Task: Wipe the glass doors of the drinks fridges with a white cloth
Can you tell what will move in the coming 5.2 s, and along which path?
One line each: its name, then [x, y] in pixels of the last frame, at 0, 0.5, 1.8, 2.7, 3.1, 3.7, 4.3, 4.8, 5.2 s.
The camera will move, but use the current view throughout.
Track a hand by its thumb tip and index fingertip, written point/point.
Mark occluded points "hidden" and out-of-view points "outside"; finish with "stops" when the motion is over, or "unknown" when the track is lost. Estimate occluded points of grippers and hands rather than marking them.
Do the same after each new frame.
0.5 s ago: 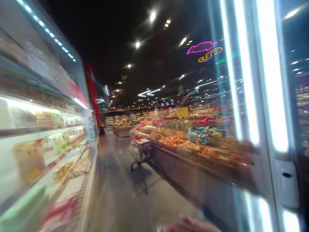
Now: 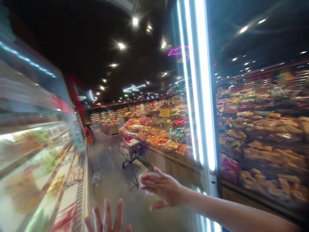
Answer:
white cloth: [146, 185] [193, 126] [80, 100] [86, 95] [139, 82] [169, 20] outside outside outside
glass fridge door: [111, 148] [137, 135] [93, 138] [104, 113] [134, 102] [129, 103] [112, 111] [89, 116] [88, 117]
right hand: [150, 195]/[140, 174] [178, 141]/[190, 123] [77, 145]/[62, 101] [88, 100]/[71, 59] [142, 85]/[136, 51] [152, 26]/[157, 2] outside outside outside

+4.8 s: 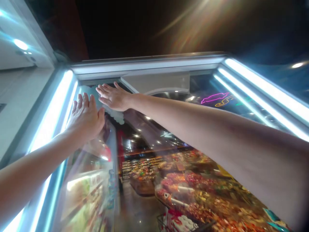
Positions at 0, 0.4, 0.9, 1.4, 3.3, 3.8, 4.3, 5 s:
white cloth: [105, 97] [113, 111] [220, 94] [230, 134] outside outside outside outside
glass fridge door: [150, 177] [155, 181] [190, 180] [222, 178] [190, 208] [224, 200] [233, 210] outside
left hand: [102, 107]/[91, 97] [104, 116]/[96, 102] [173, 123]/[157, 108] [203, 148]/[188, 125] unknown
right hand: [104, 92]/[103, 82] [113, 113]/[112, 96] [200, 107]/[198, 92] [236, 156]/[213, 119] outside outside outside outside

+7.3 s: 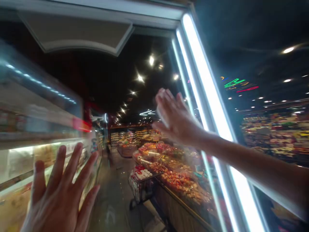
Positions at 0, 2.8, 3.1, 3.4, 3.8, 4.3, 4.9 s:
white cloth: [163, 111] hidden [78, 183] [79, 207] [32, 221] outside outside
glass fridge door: [116, 155] [128, 160] [119, 195] [108, 209] outside outside outside
right hand: [147, 136]/[152, 103] [136, 195]/[141, 161] [150, 208]/[155, 173] [139, 225]/[155, 193] outside/[136, 212] outside/[131, 219] outside

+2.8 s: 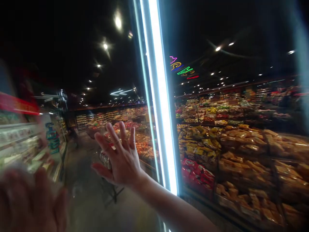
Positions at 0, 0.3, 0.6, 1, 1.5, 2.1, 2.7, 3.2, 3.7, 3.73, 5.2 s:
white cloth: hidden outside [12, 193] outside hidden outside [90, 199] [103, 230] outside outside outside
glass fridge door: [82, 135] [72, 168] [60, 183] [32, 216] outside [32, 223] [63, 186] [76, 179] [71, 196] [68, 199] [45, 191]
right hand: [93, 164]/[97, 134] [108, 170]/[111, 142] [98, 185]/[109, 157] [76, 208]/[92, 176] [72, 215]/[88, 183] [74, 227]/[78, 203] [128, 184]/[133, 165] [132, 182]/[136, 165] [83, 221]/[86, 195] [79, 224]/[81, 197] outside/[75, 219]

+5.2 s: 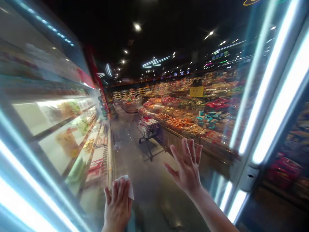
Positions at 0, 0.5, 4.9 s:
white cloth: [125, 188] [159, 146] hidden
glass fridge door: [140, 129] [152, 122] hidden
left hand: [128, 186]/[126, 175] [165, 159]/[173, 142] unknown
right hand: [165, 159]/[174, 146] [195, 151]/[210, 136] outside

